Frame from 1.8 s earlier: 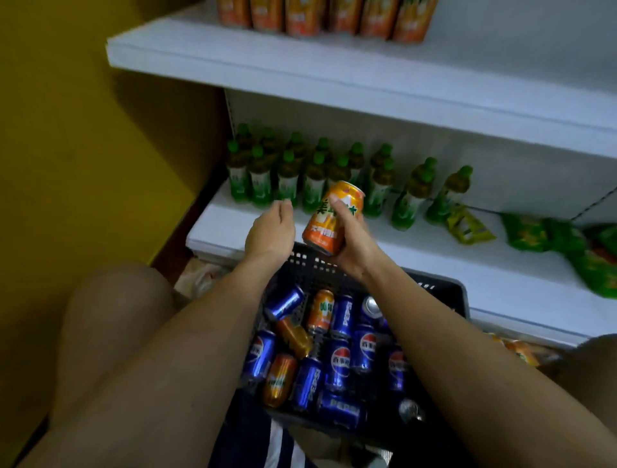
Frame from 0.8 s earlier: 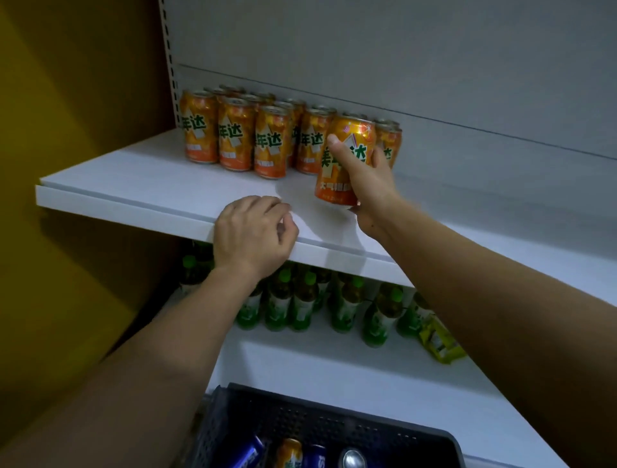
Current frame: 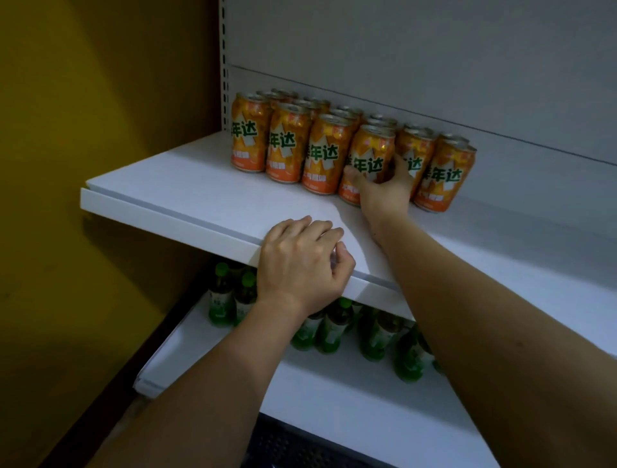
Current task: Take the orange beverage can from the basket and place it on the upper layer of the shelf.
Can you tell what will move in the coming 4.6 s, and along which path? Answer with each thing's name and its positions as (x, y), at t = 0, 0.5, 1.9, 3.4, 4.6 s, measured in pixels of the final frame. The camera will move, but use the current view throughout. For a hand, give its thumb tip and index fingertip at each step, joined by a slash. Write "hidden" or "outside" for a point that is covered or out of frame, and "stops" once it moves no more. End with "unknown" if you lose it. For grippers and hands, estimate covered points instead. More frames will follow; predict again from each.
orange Mirinda can: outside outside outside outside (484, 259)
left hand: (335, 247)/(333, 241) (337, 244)/(331, 240) outside (272, 445)/(269, 442) (377, 254)/(373, 236)
right hand: (344, 163)/(386, 153) (374, 199)/(388, 204) outside outside (473, 203)/(475, 213)

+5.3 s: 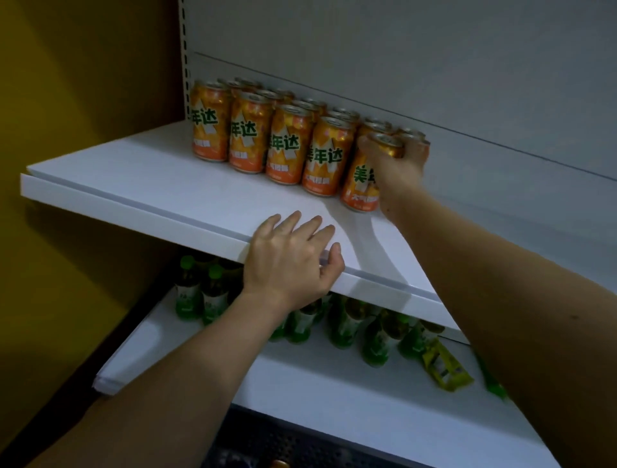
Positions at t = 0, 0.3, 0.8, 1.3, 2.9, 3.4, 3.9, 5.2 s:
orange Mirinda can: outside outside outside outside outside outside outside (448, 437)
left hand: (330, 245)/(322, 233) (328, 245)/(321, 231) (328, 242)/(321, 235) (322, 314)/(331, 314) unknown
right hand: (356, 128)/(386, 131) (350, 131)/(385, 137) (380, 183)/(408, 175) (380, 335)/(375, 314) unknown

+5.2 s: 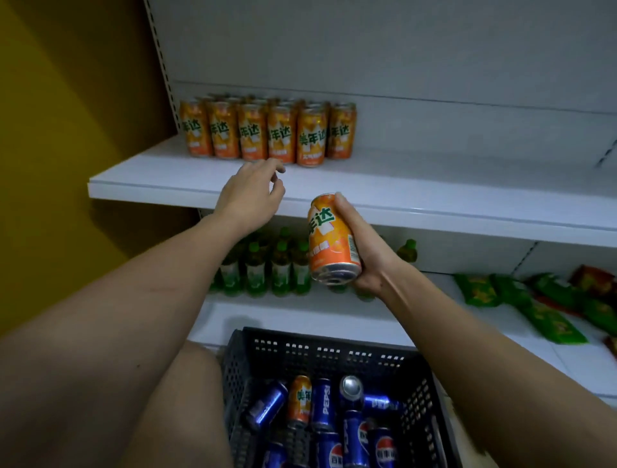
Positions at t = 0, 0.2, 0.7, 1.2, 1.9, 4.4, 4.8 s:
orange Mirinda can: (333, 240) (332, 222) (355, 175) (343, 135) (339, 139) stops
orange Mirinda can: (300, 400) (300, 400) (300, 400) (300, 400) (300, 400) (299, 401) (301, 368)
left hand: (279, 176)/(282, 168) (294, 174)/(292, 165) (313, 178)/(308, 172) (317, 181)/(309, 167) (318, 182)/(308, 170) (274, 399)/(283, 415) (268, 352)/(274, 366)
right hand: (333, 197)/(312, 226) (334, 181)/(312, 206) (348, 146)/(347, 160) (342, 117)/(354, 118) (346, 138)/(364, 149) (282, 407)/(298, 404) (274, 369)/(301, 362)

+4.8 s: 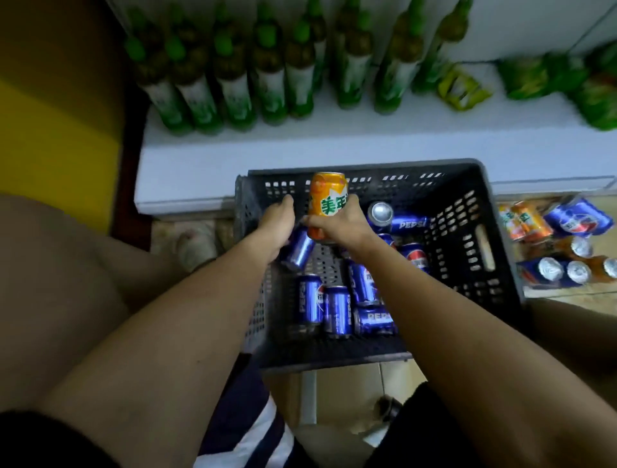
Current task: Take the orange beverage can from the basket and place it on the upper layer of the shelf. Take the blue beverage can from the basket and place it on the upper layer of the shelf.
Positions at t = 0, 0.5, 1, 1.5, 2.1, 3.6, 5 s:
orange Mirinda can: (327, 205) outside outside outside outside hidden hidden
blue Pepsi can: hidden (466, 355) hidden hidden hidden hidden (461, 244)
left hand: (288, 195)/(297, 209) outside outside outside outside (347, 259)/(351, 272) (399, 210)/(403, 219)
right hand: (303, 212)/(330, 198) outside unknown

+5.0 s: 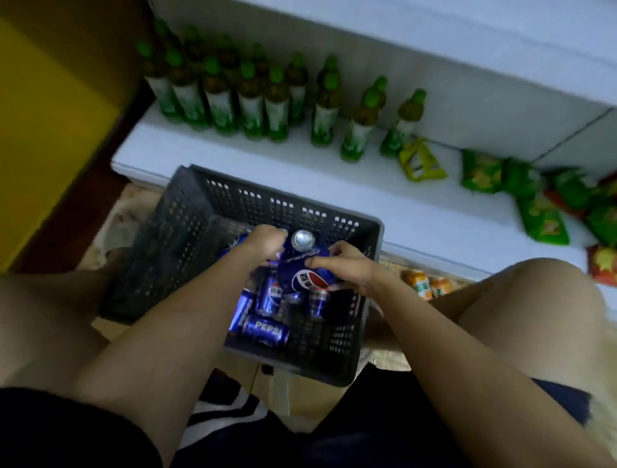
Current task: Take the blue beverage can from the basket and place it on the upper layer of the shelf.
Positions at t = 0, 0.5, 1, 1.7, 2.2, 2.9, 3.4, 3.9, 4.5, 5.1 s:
blue Pepsi can: (307, 274) (380, 114) outside outside outside outside stops
blue Pepsi can: (318, 303) (318, 303) (318, 303) (318, 303) (318, 303) (318, 303) (318, 303) (318, 303) (318, 292) (320, 271)
left hand: (285, 234)/(289, 243) (311, 10)/(318, 29) outside outside outside outside (292, 156)/(298, 158) (287, 267)/(291, 279) (304, 303)/(308, 312) (297, 271)/(304, 283)
right hand: (305, 262)/(321, 256) (391, 79)/(427, 57) outside outside outside outside (305, 183)/(318, 157) (305, 280)/(310, 287) (303, 293)/(332, 296) (303, 271)/(323, 274)

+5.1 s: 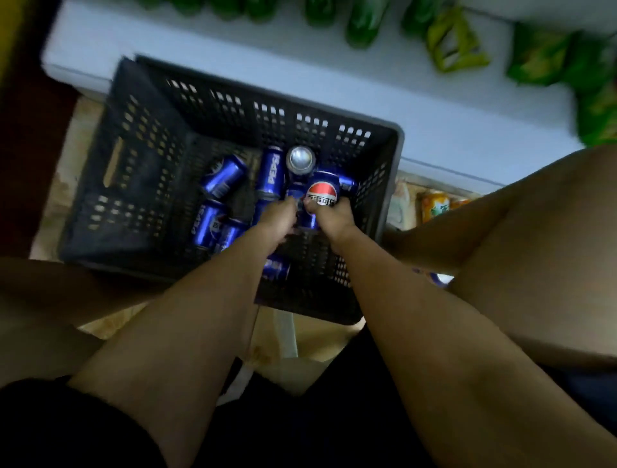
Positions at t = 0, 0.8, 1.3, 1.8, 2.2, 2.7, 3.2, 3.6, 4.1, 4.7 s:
blue Pepsi can: (321, 198) hidden hidden outside outside hidden hidden hidden hidden hidden

